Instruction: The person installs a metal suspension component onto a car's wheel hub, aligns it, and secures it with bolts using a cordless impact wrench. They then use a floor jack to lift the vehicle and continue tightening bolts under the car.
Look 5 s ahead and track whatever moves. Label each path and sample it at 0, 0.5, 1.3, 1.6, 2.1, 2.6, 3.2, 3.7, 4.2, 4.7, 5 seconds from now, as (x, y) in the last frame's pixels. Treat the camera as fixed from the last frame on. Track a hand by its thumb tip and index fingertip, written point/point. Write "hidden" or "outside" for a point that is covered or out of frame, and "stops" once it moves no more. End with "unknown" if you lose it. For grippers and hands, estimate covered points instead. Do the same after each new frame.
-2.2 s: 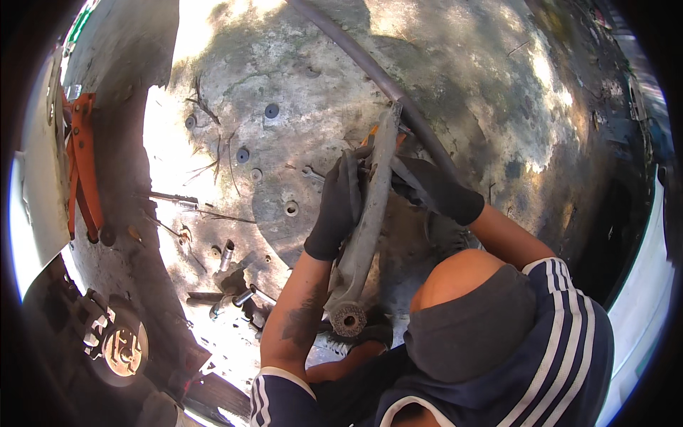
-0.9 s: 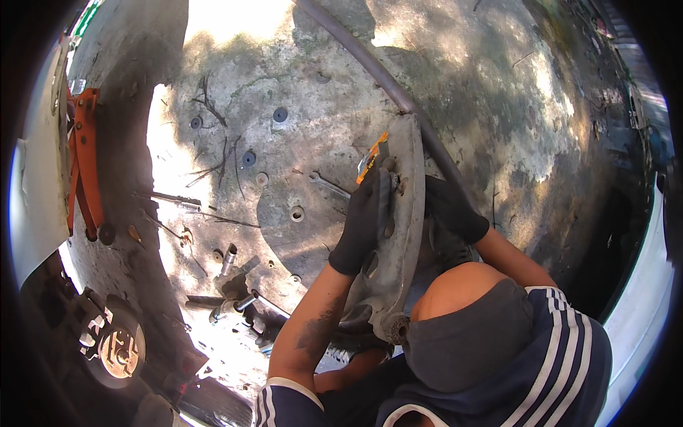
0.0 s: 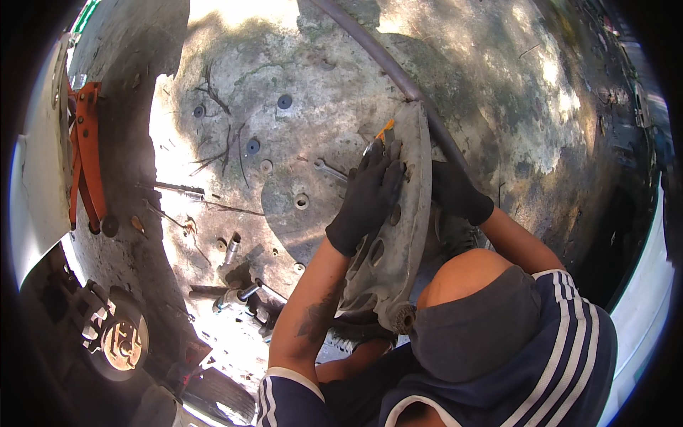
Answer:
grey metal suspension control arm: (409, 221) (409, 221) (403, 218) (400, 218) (394, 203) (393, 204) (410, 226) stops
small metal washer: (267, 167) (267, 167) (267, 167) (267, 167) (267, 167) (267, 167) (267, 167) (267, 167) (311, 160) (378, 154) (382, 154)
left hand: (396, 174)/(392, 151) (406, 172)/(405, 145) (399, 177)/(400, 146) (391, 178)/(398, 151) (389, 169)/(390, 147) (385, 182)/(388, 157) (405, 165)/(402, 151) (291, 158)/(276, 156) (266, 167)/(267, 163) (371, 162)/(378, 155) (378, 162)/(382, 155)
right hand: (421, 180)/(411, 171) (418, 170)/(402, 177) (414, 184)/(410, 180) (413, 171)/(409, 188) (416, 180)/(410, 184) (412, 191)/(404, 187) (422, 182)/(415, 166) (419, 157)/(408, 146) (423, 160)/(410, 150) (421, 182)/(407, 164) (416, 185)/(403, 168)

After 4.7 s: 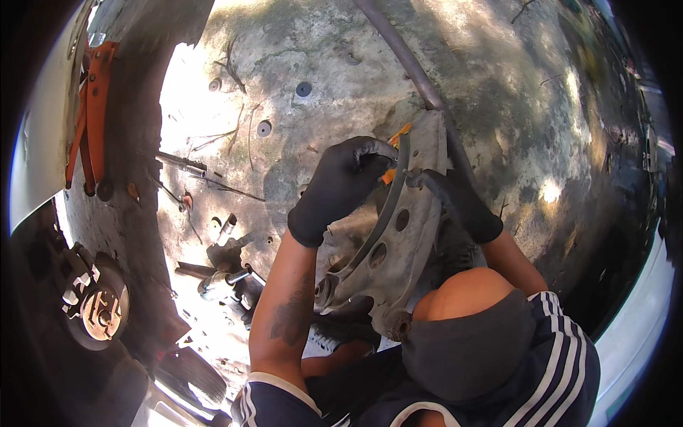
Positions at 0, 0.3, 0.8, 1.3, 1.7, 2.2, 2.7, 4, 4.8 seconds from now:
grey metal suspension control arm: (411, 230) (408, 229) (416, 233) (419, 250) (421, 242) (410, 234) (414, 233) (411, 226) (407, 228)
small metal washer: (391, 156) (395, 157) (414, 176) (416, 175) (417, 175) (418, 175) (419, 172) (414, 176) (414, 176)
small metal nut: (270, 240) (270, 240) (270, 240) (270, 240) (270, 240) hidden hidden (405, 163) (405, 169)
left hand: (383, 163)/(390, 157) (389, 164)/(395, 158) (408, 175)/(407, 160) (417, 203)/(416, 173) (420, 196)/(421, 172) (292, 213)/(280, 197) (275, 235)/(273, 215) (398, 170)/(405, 161) (394, 172)/(402, 161)
right hand: (426, 190)/(415, 170) (421, 192)/(410, 174) (425, 181)/(417, 169) (435, 158)/(417, 157) (433, 169)/(419, 164) (428, 192)/(417, 169) (421, 186)/(414, 165) (437, 186)/(433, 169) (432, 190)/(428, 180)

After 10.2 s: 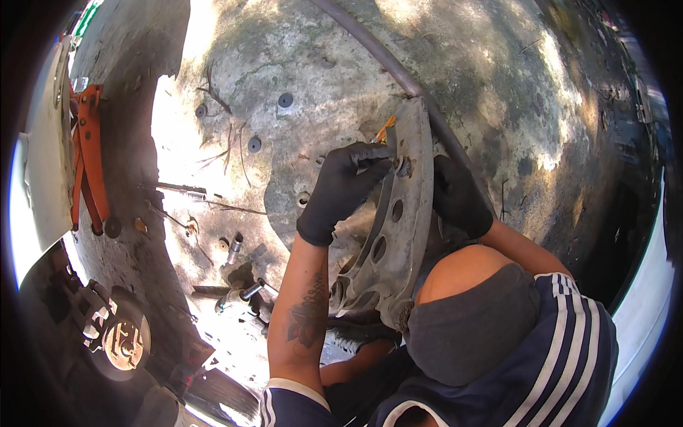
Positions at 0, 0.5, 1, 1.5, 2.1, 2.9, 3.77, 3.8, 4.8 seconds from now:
left hand: (385, 164)/(390, 154) (387, 166)/(393, 154) (389, 167)/(392, 151) (387, 169)/(385, 142) (387, 166)/(387, 156) (388, 167)/(390, 157) (392, 161)/(389, 158) (392, 161)/(390, 158) (394, 152)/(385, 170)
right hand: (427, 178)/(421, 169) (427, 177)/(421, 166) (440, 153)/(436, 145) (441, 128)/(441, 117) (444, 134)/(439, 120) (443, 134)/(439, 120) (443, 134)/(436, 120) (443, 134)/(436, 120) (422, 181)/(410, 163)

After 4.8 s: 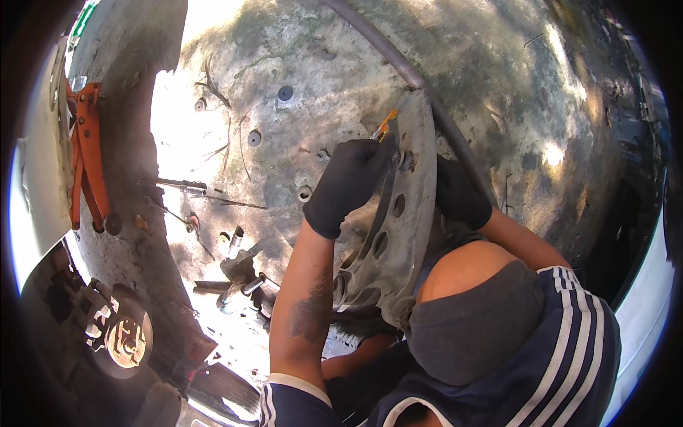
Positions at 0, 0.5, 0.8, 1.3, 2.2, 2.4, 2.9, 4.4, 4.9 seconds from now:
grey metal suspension control arm: (409, 213) (406, 223) (411, 219) (404, 220) (405, 222) (408, 217) (400, 199) stops
blue cordless impact wrench: (235, 296) (235, 296) (235, 296) (235, 296) (235, 296) (235, 296) (239, 298) (206, 286) (242, 219)
silver combination wrench: (323, 155) (323, 155) (323, 155) (346, 169) (350, 142) (350, 142) (350, 142) hidden hidden
left hand: (393, 146)/(384, 164) (408, 145)/(393, 162) (389, 152)/(380, 154) (332, 181)/(331, 175) (282, 178)/(273, 175) (230, 250)/(224, 246) (262, 312)/(261, 306) (218, 314)/(217, 303) (259, 255)/(247, 239)
right hand: (423, 175)/(410, 157) (427, 161)/(419, 135) (432, 159)/(420, 140) (426, 178)/(416, 163) (422, 177)/(411, 149) (432, 175)/(421, 149) (442, 109)/(443, 94) (460, 177)/(463, 175) (454, 179)/(452, 172)

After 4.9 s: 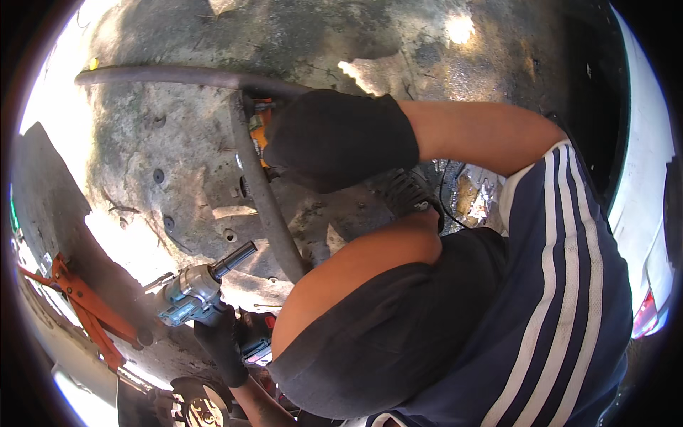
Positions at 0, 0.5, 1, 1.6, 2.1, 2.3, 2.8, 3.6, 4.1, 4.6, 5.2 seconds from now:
grey metal suspension control arm: (267, 208) (276, 219) (277, 219) (278, 224) (276, 225) (276, 225) (277, 224) (276, 228) stops
blue cordless impact wrench: (192, 299) (176, 280) (151, 271) (141, 255) (147, 261) (139, 258) (141, 244) (150, 244) stops
left hand: (227, 308)/(214, 301) (225, 285)/(215, 281) (204, 267)/(194, 265) (179, 259)/(185, 257) (195, 257)/(196, 258) (195, 252)/(191, 253) (189, 246)/(181, 248) (197, 247)/(189, 250) (199, 246)/(190, 249) (206, 245)/(194, 245) (204, 242)/(196, 245)
right hand: (304, 169)/(301, 161) (293, 161)/(291, 147) (277, 143)/(284, 124) (281, 152)/(279, 130) (278, 158)/(278, 136) (277, 159)/(277, 135) (277, 160)/(268, 136) (251, 145)/(230, 132) (252, 145)/(231, 133) (259, 149)/(236, 137) (254, 153)/(229, 142)

